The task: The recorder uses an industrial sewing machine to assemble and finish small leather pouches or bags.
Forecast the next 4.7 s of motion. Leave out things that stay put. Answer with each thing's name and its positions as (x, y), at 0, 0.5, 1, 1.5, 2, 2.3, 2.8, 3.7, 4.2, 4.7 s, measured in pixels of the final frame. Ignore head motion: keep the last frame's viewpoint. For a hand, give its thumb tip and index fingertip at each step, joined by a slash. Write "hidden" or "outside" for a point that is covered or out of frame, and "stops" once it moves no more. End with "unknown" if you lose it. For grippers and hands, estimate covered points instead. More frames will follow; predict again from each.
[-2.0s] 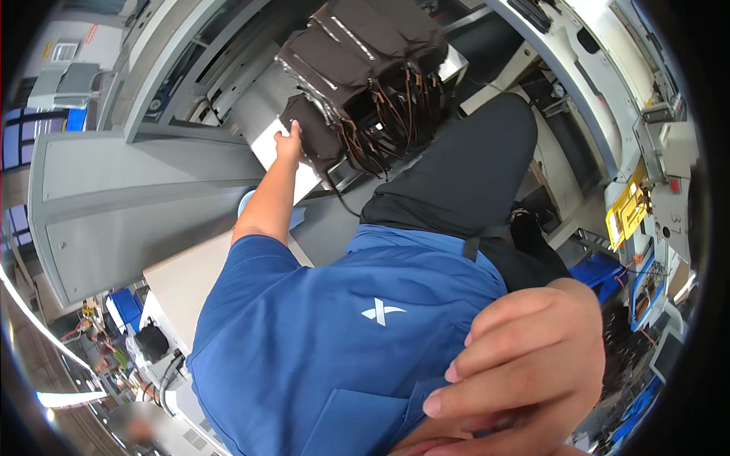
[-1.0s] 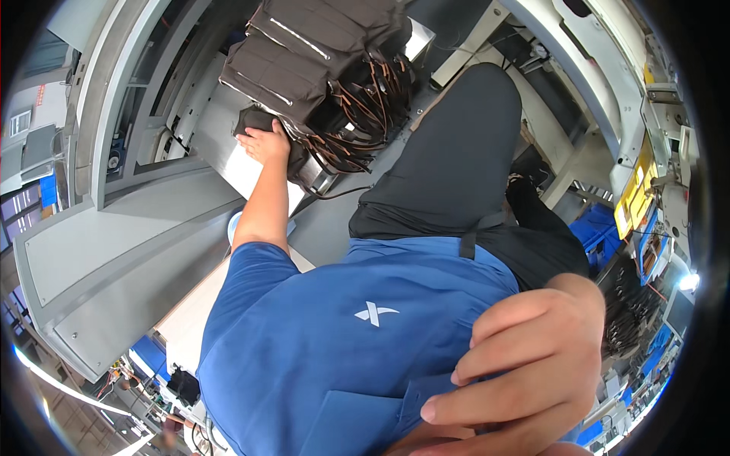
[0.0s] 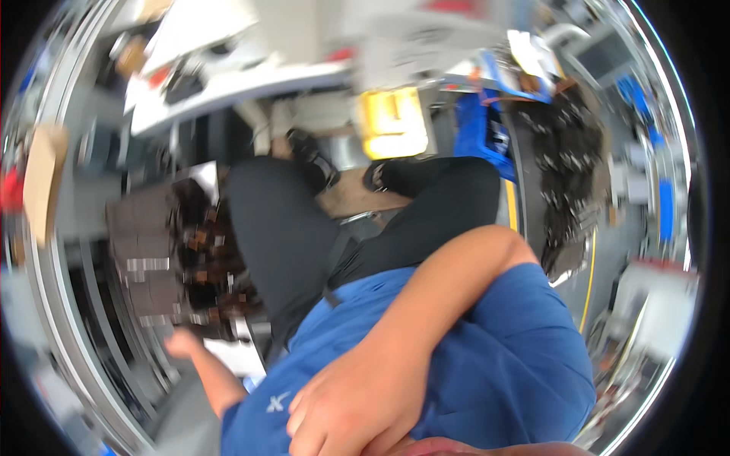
short dark leather strap: hidden hidden hidden hidden (505, 113) (381, 200) (374, 211) (398, 226) (405, 236) (420, 246)
left hand: (173, 334)/(168, 335) (246, 178)/(241, 169) (301, 189)/(296, 182) (309, 197)/(303, 190) (326, 202)/(320, 186) (366, 204)/(369, 188) (355, 177)/(356, 178) (396, 231)/(400, 212) (406, 230)/(409, 222) (429, 263)/(431, 227)
right hand: outside (410, 429)/(377, 416) (513, 80)/(518, 86) (528, 82)/(528, 83) (510, 121)/(510, 118) (406, 201)/(401, 197) (398, 235)/(381, 221) (398, 259)/(416, 219) (408, 274)/(419, 249) (429, 260)/(439, 260)

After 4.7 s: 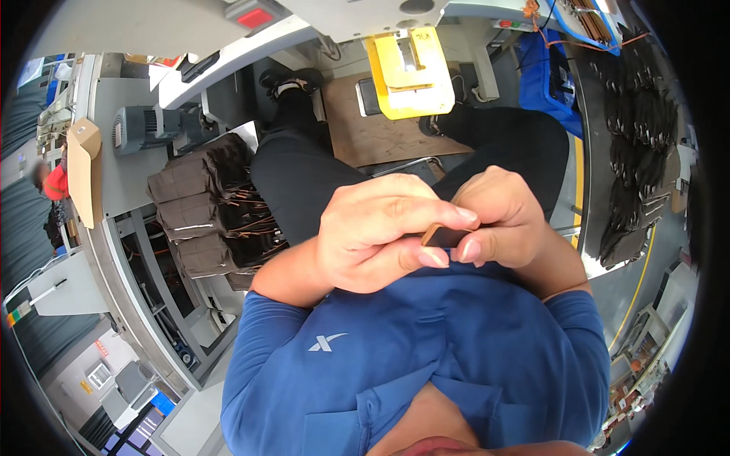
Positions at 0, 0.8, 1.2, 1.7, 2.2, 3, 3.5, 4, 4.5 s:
short dark leather strap: (444, 236) (459, 226) (432, 219) (430, 195) (405, 189) (410, 179) (436, 178) (435, 176) (449, 160)
small metal ring: hidden hidden hidden hidden hidden (537, 41) (438, 152) (425, 163) (435, 159)
left hand: (447, 265)/(458, 214) (458, 263)/(456, 209) (410, 234)/(404, 191) (410, 214)/(405, 177) (397, 173)/(398, 157) (407, 171)/(409, 166) (445, 186)/(421, 202) (441, 187)/(429, 158) (451, 232)/(456, 210)
right hand: (453, 257)/(471, 250) (464, 240)/(461, 260) (420, 224)/(422, 249) (431, 220)/(421, 229) (555, 5)/(554, 5) (543, 47)/(535, 46) (460, 158)/(457, 152) (451, 161)/(450, 152) (450, 156)/(447, 151)

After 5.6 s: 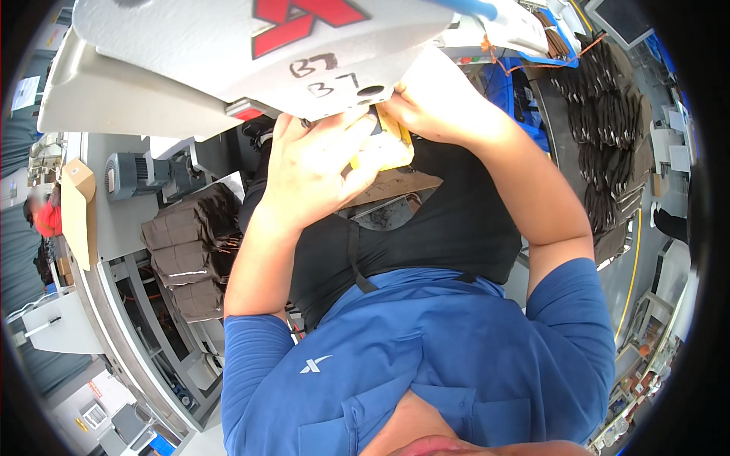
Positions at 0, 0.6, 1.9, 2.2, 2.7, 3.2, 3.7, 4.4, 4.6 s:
dark brown zip pouch: hidden hidden hidden hidden (620, 248) (612, 243) (638, 257) (450, 325) (392, 262)
left hand: (369, 155)/(367, 122) (384, 156)/(384, 131) (359, 187)/(333, 114) (361, 177)/(334, 93) (340, 178)/(323, 119) (317, 166)/(301, 142) (368, 184)/(365, 163) (418, 285)/(439, 226) (375, 281)/(351, 219)
right hand: (374, 94)/(371, 80) (382, 80)/(396, 67) (413, 132)/(394, 103) (412, 133)/(378, 112) (438, 176)/(424, 154) (586, 258)/(595, 257) (641, 284)/(641, 281) (464, 326)/(450, 276) (459, 244)/(451, 159)

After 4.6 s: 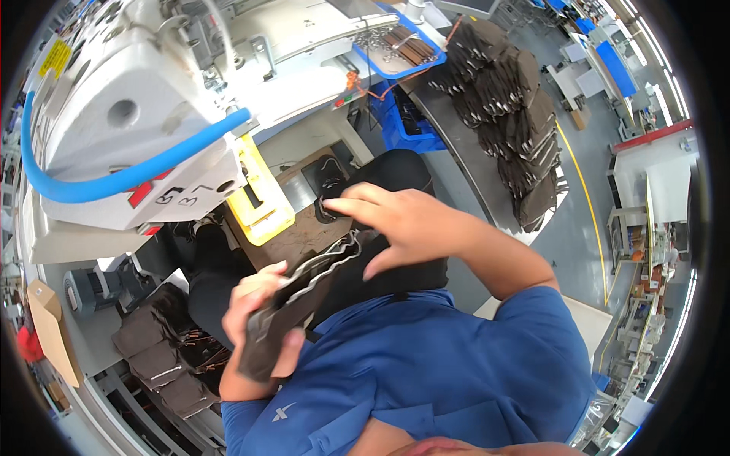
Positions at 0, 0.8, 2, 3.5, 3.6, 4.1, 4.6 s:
dark brown zip pouch: (291, 308) (279, 319) (336, 292) (341, 291) (364, 302) (368, 317) (365, 322)
left hand: (302, 327)/(255, 284) (348, 359)/(253, 326) (319, 332)/(349, 286) (315, 301)/(358, 274) (320, 312)/(364, 287) (324, 343)/(378, 314) (348, 387)/(387, 350)
right hand: (374, 271)/(335, 203) (334, 246)/(310, 211) (296, 245)/(299, 246) (321, 266)/(309, 258) (310, 302)/(324, 301) (300, 330)/(325, 289) (312, 320)/(338, 275)

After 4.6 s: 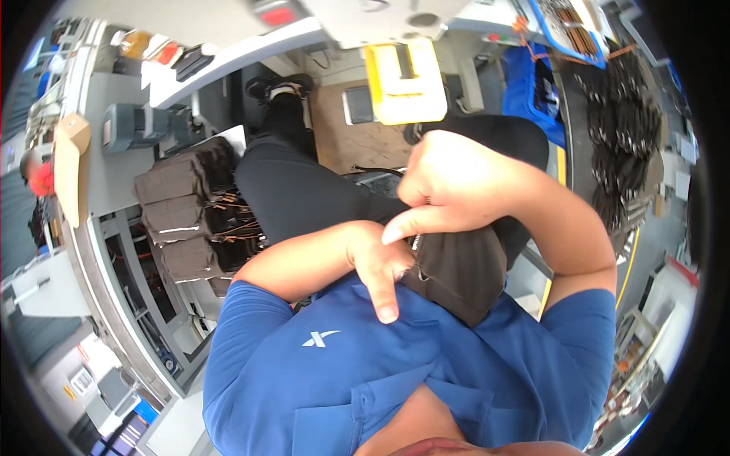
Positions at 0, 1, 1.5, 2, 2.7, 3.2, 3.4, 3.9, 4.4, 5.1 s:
dark brown zip pouch: (454, 269) (399, 140) (392, 116) (387, 119) (417, 132) (411, 146) (408, 151) (407, 146) stops
left hand: (380, 326)/(431, 303) (376, 122)/(364, 104) (344, 70)/(340, 50) (329, 81)/(325, 54) (308, 78)/(311, 66) (300, 87)/(303, 77) (302, 100)/(305, 90) (286, 100)/(290, 91) (306, 105)/(309, 98) (313, 109)/(316, 105)
right hand: (395, 239)/(446, 201) (430, 104)/(449, 106) (421, 59)/(444, 75) (416, 60)/(434, 77) (408, 81)/(410, 89) (410, 83)/(410, 91) (409, 81)/(412, 89) (411, 80)/(407, 86) stops

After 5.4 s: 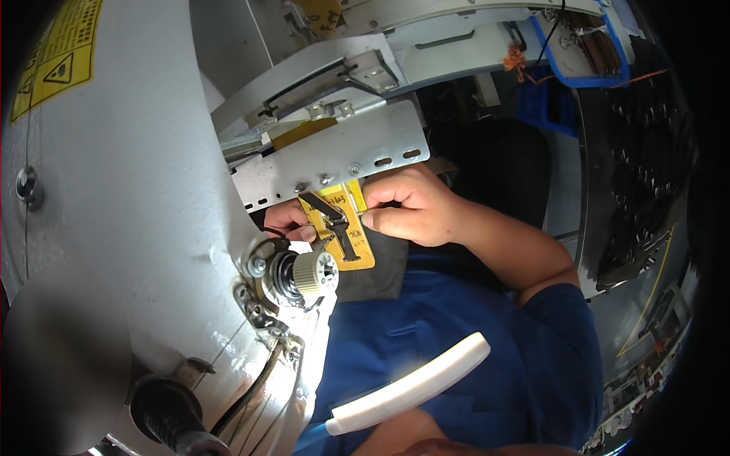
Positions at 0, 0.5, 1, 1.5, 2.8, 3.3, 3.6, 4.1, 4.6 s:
dark brown zip pouch: (376, 264) (375, 267) (378, 266) (382, 266) (375, 236) (368, 242) (369, 240) (369, 238) (376, 240)
left hand: (309, 233)/(311, 228) (307, 233)/(311, 231) (311, 230)/(317, 224) (311, 203)/(316, 191) (345, 238)/(334, 229) (363, 261)/(352, 279) (362, 260)/(343, 268) (369, 274)/(353, 269) (377, 257)/(354, 226)
right hand: (371, 222)/(370, 218) (369, 222)/(370, 218) (369, 220)/(364, 215) (370, 217)/(365, 215) (390, 196)/(411, 184) (396, 248)/(426, 264) (398, 244)/(426, 258) (397, 242)/(423, 256) (401, 248)/(425, 260)

